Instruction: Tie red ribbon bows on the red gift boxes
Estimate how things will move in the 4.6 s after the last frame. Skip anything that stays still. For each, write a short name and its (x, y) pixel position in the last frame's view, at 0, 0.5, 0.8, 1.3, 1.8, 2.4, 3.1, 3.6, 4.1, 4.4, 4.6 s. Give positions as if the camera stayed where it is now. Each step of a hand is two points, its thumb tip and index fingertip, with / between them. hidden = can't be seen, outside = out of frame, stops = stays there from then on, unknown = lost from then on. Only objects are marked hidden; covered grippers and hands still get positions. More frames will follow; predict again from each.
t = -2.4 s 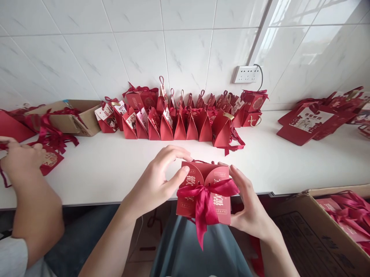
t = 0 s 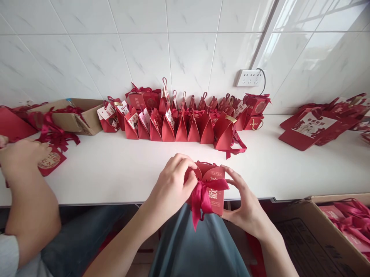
red gift box with gold characters and bow: (203, 189) (205, 192) (207, 190) (209, 193) (209, 193) (205, 199) (213, 190) (213, 193) (219, 199) stops
left hand: (190, 171)/(197, 171) (192, 172)/(196, 168) (197, 169)/(201, 169) (187, 163)/(193, 164) (197, 189)/(196, 196) (209, 188)/(195, 190) (179, 158)/(174, 173) (199, 188)/(201, 189) (234, 232)/(246, 233) (232, 249)/(246, 244) (248, 246)/(233, 212)
right hand: (215, 203)/(227, 169) (215, 207)/(232, 170) (217, 206)/(237, 171) (218, 210)/(237, 171) (215, 213)/(232, 171) (214, 218)/(231, 172) (220, 212)/(241, 169) (218, 212)/(242, 171) (226, 215)/(264, 181) (227, 217)/(263, 182) (224, 219)/(263, 181)

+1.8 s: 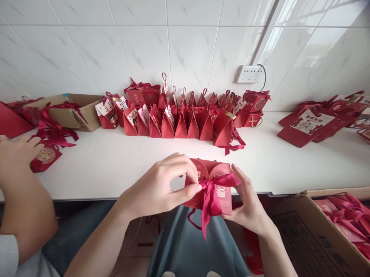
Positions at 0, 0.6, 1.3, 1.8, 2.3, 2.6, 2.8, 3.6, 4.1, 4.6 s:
red gift box with gold characters and bow: (208, 187) (204, 192) (212, 185) (212, 187) (218, 193) stops
left hand: (197, 183)/(196, 190) (209, 181)/(195, 184) (179, 153)/(174, 168) (199, 182)/(200, 182) (233, 222)/(245, 224) (232, 237)/(245, 233) (246, 234)/(232, 204) (221, 211)/(220, 183) (215, 205)/(217, 195) (213, 207)/(206, 220)
right hand: (214, 207)/(232, 166) (213, 212)/(230, 167) (219, 206)/(240, 164) (217, 206)/(241, 166) (225, 208)/(262, 175) (226, 210)/(262, 175) (223, 212)/(262, 175) (219, 215)/(255, 172) stops

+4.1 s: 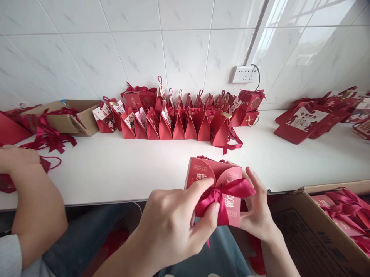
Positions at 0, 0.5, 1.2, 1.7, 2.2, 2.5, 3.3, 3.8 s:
red gift box with gold characters and bow: (213, 191) (213, 192) (214, 191) (215, 192) (230, 165) (238, 149) (242, 168) (270, 182)
left hand: (210, 204)/(211, 194) (208, 206)/(201, 220) (207, 208)/(202, 217) (211, 210)/(209, 223) (186, 159)/(183, 162) (222, 175)/(213, 152) (225, 153)/(221, 156) (265, 213)/(284, 219)
right hand: (218, 215)/(249, 169) (218, 215)/(249, 171) (220, 217)/(250, 170) (220, 216)/(253, 171) (249, 175)/(242, 150) (260, 149)/(233, 148) (242, 187)/(265, 163) (265, 197)/(298, 183)

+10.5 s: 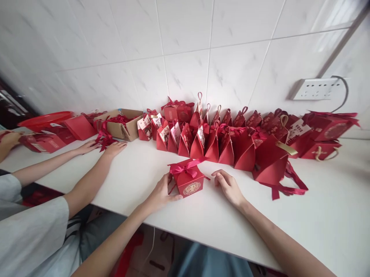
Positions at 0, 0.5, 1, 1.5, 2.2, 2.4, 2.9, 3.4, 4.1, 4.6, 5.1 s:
red gift box with round gold emblem: hidden (220, 189) (220, 189) (220, 189) (219, 195) (217, 196) (215, 189) (215, 170) (217, 180) (214, 179) (214, 179)
red satin ribbon: hidden (222, 179) (222, 179) (220, 180) (219, 181) (217, 180) (216, 174) (215, 156) (218, 169) (216, 172) (220, 174)
right hand: (216, 172)/(213, 179) (242, 155)/(235, 166) (238, 169)/(243, 189) (238, 203)/(240, 219) (269, 182)/(275, 197) (265, 159)/(270, 175) (243, 125)/(233, 138) (281, 125)/(258, 129) (226, 164)/(222, 170) (223, 166)/(224, 170) (221, 168)/(220, 168)

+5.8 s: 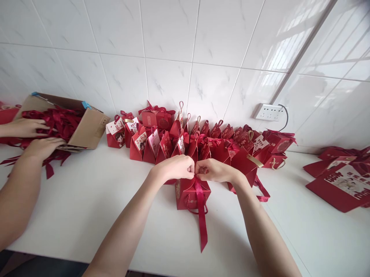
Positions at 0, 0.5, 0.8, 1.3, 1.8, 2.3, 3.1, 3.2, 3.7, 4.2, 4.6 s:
red gift box with round gold emblem: (193, 193) (194, 193) (193, 194) (192, 195) (189, 196) stops
red satin ribbon: (198, 185) (195, 185) (196, 186) (194, 186) (194, 183) (192, 169) (187, 176) (184, 172) (187, 178) (196, 166) (193, 177)
left hand: (187, 178)/(187, 178) (186, 180)/(186, 179) (188, 181)/(187, 177) (188, 178)/(186, 176) (187, 178)/(185, 177) (178, 150)/(178, 155) (166, 140)/(150, 150) (169, 138)/(156, 151) (178, 138)/(171, 158) (187, 159)/(191, 148) (186, 143)/(180, 142)
right hand: (201, 178)/(199, 178) (201, 181)/(200, 181) (201, 180)/(198, 179) (195, 182)/(199, 181) (199, 182)/(201, 179) (202, 188)/(211, 182) (208, 187)/(200, 175) (209, 185)/(200, 171) (219, 158)/(216, 154) (218, 147)/(219, 151) (220, 143)/(220, 148)

